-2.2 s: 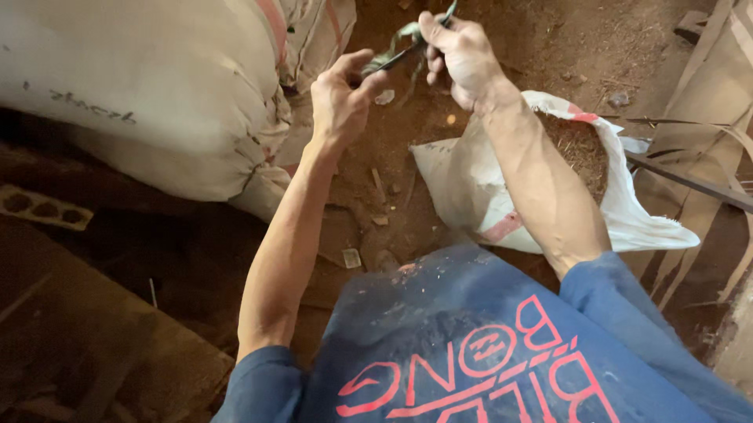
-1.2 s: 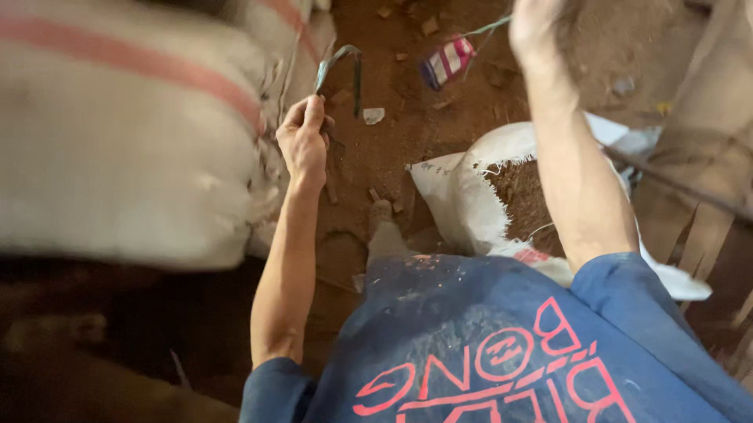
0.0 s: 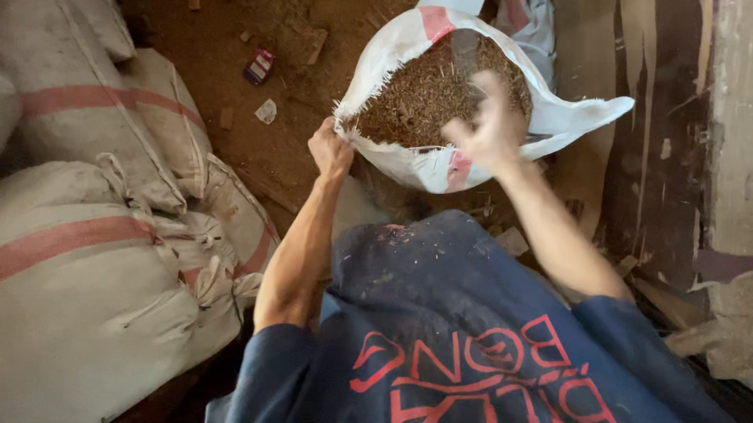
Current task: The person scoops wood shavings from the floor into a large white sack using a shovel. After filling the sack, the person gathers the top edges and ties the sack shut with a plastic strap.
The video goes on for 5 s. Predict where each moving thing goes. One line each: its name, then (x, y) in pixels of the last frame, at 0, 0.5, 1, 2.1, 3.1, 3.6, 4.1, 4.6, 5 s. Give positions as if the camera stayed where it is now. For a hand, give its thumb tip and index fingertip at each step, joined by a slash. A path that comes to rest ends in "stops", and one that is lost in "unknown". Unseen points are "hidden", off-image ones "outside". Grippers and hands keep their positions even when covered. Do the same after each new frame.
white woven sack with red stripe, filled with wood shavings: (445, 96) (452, 101) (460, 108) (457, 114) (446, 106) (456, 103) (452, 113) (446, 118) (449, 120)
dark plastic strap: (424, 148) (361, 128) (361, 136) hidden (367, 118) (393, 124) (396, 112) (375, 130) (381, 138)
left hand: (345, 121)/(344, 121) (341, 129)/(340, 120) (366, 121)/(389, 136) (383, 130)/(382, 144) (329, 159)/(352, 169) (379, 112)/(402, 129) (395, 156)/(377, 156) (378, 150)/(368, 145) (383, 145)/(385, 155)
right hand: (452, 128)/(480, 80) (364, 122)/(366, 117) (387, 142)/(392, 136) (580, 115)/(574, 114) (375, 151)/(377, 141) (405, 156)/(408, 150) (408, 121)/(408, 112) (395, 124)/(393, 123) (391, 150)/(390, 144)

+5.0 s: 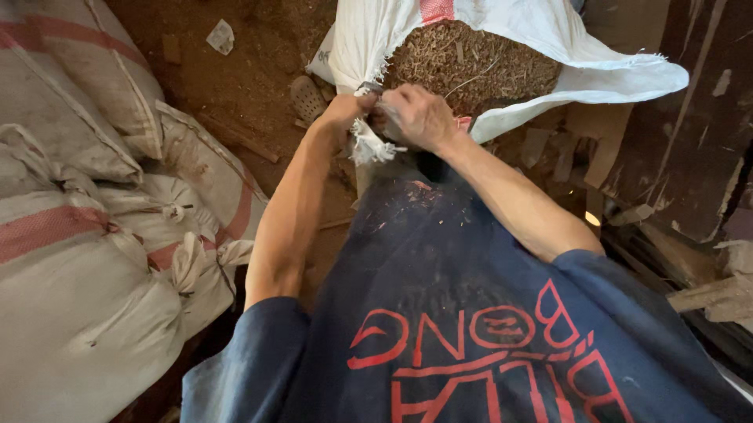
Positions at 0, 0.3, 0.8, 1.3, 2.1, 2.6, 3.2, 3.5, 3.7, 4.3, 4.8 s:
white woven sack with red stripe, filled with wood shavings: (459, 53) (458, 55) (457, 49) (455, 44) (447, 37) (449, 34) (451, 32) (447, 37) (446, 35) (441, 33) (435, 42)
dark plastic strap: (374, 89) (370, 90) (367, 91) (404, 86) (382, 90) (388, 84) (383, 81) (380, 86) (370, 81) (383, 76) (400, 93)
left hand: (376, 95)/(380, 107) (374, 94)/(382, 101) (374, 93)/(385, 99) (383, 99)/(378, 107) (374, 89)/(369, 81) (390, 81)/(382, 74) (355, 56)/(351, 64) (349, 57)/(343, 68) (339, 76)/(334, 92) (400, 76)/(397, 76) (400, 85)/(409, 94)
right hand: (388, 105)/(386, 97) (388, 125)/(383, 102) (378, 117)/(376, 100) (423, 74)/(417, 76) (391, 87)/(389, 92) (393, 75)/(390, 84) (398, 83)/(410, 94) (410, 101)/(417, 109) (420, 75)/(420, 88) (395, 75)/(410, 103) (418, 60)/(438, 82)

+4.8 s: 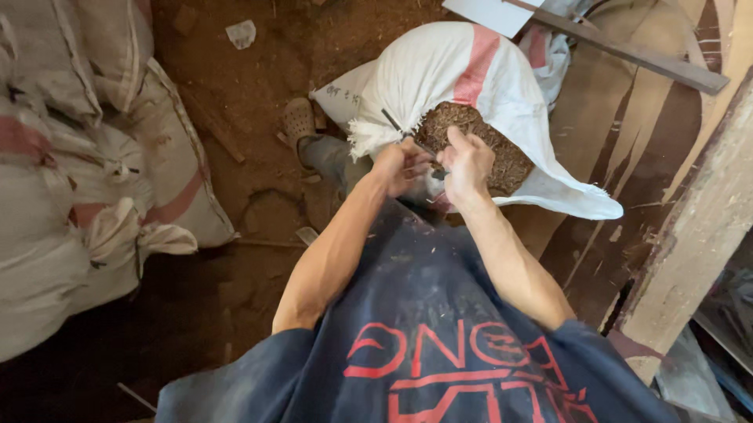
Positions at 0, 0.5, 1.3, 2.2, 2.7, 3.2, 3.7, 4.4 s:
white woven sack with red stripe, filled with wood shavings: (456, 118) (468, 120) (472, 117) (540, 134) (534, 145) (468, 128) (465, 123) (477, 125)
dark plastic strap: (418, 143) (428, 158) (426, 151) (559, 159) (514, 163) (444, 241) (416, 216) (394, 194)
left hand: (413, 138)/(419, 148) (416, 129)/(418, 128) (431, 131)/(415, 132) (488, 149)/(464, 145) (515, 184)/(503, 169) (402, 175)/(408, 153) (404, 182)/(393, 172) (406, 189)/(387, 186)
right hand: (451, 125)/(460, 147) (438, 154)/(449, 179) (428, 164)/(443, 185) (676, 178)/(652, 184) (452, 162)/(460, 149) (452, 247)/(446, 232) (432, 218)/(430, 207) (413, 202)/(406, 203)

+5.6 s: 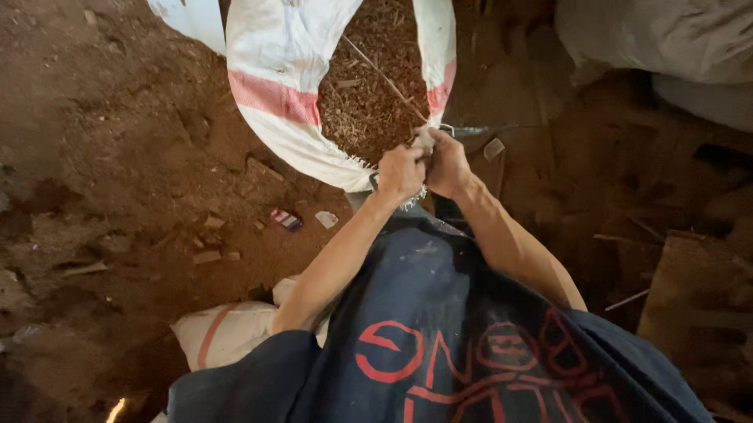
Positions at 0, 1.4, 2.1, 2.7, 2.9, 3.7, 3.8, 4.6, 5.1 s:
white woven sack with red stripe, filled with wood shavings: (344, 76) (317, 91) (321, 88) (325, 91) (325, 88) (316, 98) (311, 101) (322, 89) (322, 86)
dark plastic strap: (459, 132) (374, 140) (316, 106) (325, 111) (325, 111) (325, 104) (322, 116) (317, 121) (324, 121)
left hand: (427, 163)/(424, 159) (338, 144)/(305, 145) (332, 134)/(330, 136) (318, 132)/(328, 126) (317, 129)/(332, 131) (315, 138)/(329, 139) (310, 146)/(329, 144) (340, 140)/(343, 151) (338, 142)/(348, 150)
right hand: (427, 134)/(420, 142) (357, 92)/(360, 105) (333, 114)/(338, 123) (344, 122)/(349, 129) (343, 118)/(349, 127) (342, 113)/(347, 121) (342, 125)/(346, 133) (331, 133)/(336, 138) (348, 134)/(351, 137)

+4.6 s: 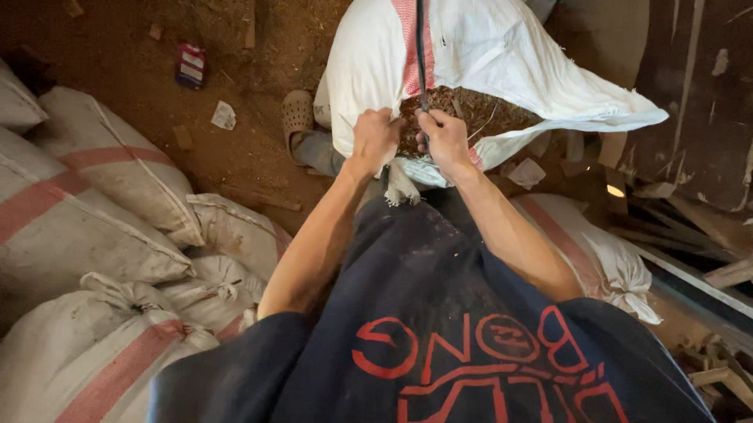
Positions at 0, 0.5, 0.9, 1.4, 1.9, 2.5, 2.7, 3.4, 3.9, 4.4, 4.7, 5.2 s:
white woven sack with red stripe, filled with wood shavings: (441, 82) (443, 81) (439, 78) (422, 77) (427, 73) (437, 69) (437, 69) (438, 69) (434, 75) (441, 67) (436, 66) (435, 54)
dark plastic strap: (424, 94) (421, 99) (412, 120) (426, 91) (386, 105) (394, 99) (394, 95) (393, 100) (396, 102) (391, 98) (394, 101) (401, 82)
left hand: (400, 118)/(388, 125) (399, 117)/(388, 128) (403, 127)/(397, 116) (397, 134)/(394, 116) (388, 120)/(381, 114) (383, 103)/(379, 95) (392, 94)/(393, 91) (395, 110)/(389, 96) (389, 99)/(392, 97) (386, 100)/(381, 95) (387, 101)/(384, 89) (396, 96)/(398, 88)
right hand: (420, 113)/(412, 118) (422, 128)/(416, 130) (413, 117)/(408, 115) (403, 105)/(392, 112) (394, 107)/(385, 108) (406, 95)/(397, 94) (404, 89)/(395, 82) (403, 101)/(391, 96) (406, 104)/(396, 99) (398, 104)/(390, 97) (392, 108)/(404, 92) (405, 97)/(410, 86)

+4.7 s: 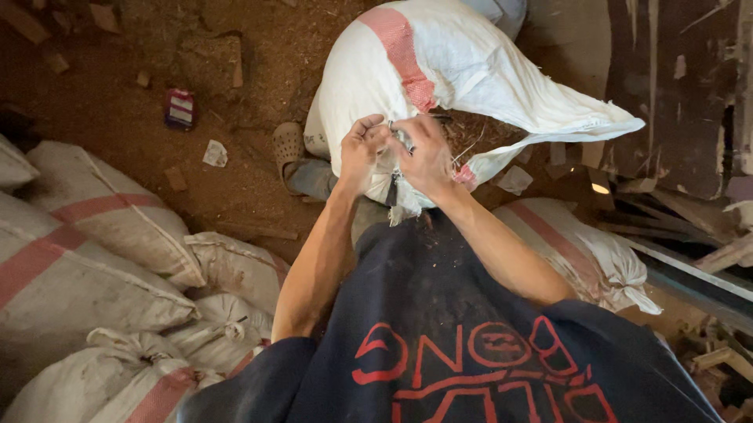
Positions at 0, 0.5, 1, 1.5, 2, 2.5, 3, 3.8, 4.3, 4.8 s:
white woven sack with red stripe, filled with wood shavings: (429, 94) (427, 83) (425, 97) (417, 99) (427, 89) (453, 73) (435, 59) (459, 114) (461, 118) (453, 112)
dark plastic strap: (393, 129) (397, 111) (400, 124) (410, 113) (416, 102) (433, 64) (394, 52) (522, 192) (461, 163) (474, 129)
left hand: (386, 129)/(381, 117) (392, 123)/(393, 115) (391, 123)/(387, 115) (417, 129)/(409, 121) (409, 88)/(412, 82) (433, 186)/(409, 118) (416, 153)/(405, 142) (430, 162)/(426, 137) (450, 76)/(449, 70) (450, 117)/(434, 109)
right hand: (392, 136)/(403, 121) (404, 125)/(407, 114) (409, 132)/(409, 128) (419, 107)/(417, 103) (422, 120)/(422, 104) (439, 79)/(433, 95) outside (526, 196)/(520, 207) (468, 151)/(460, 160) (478, 137)/(482, 136)

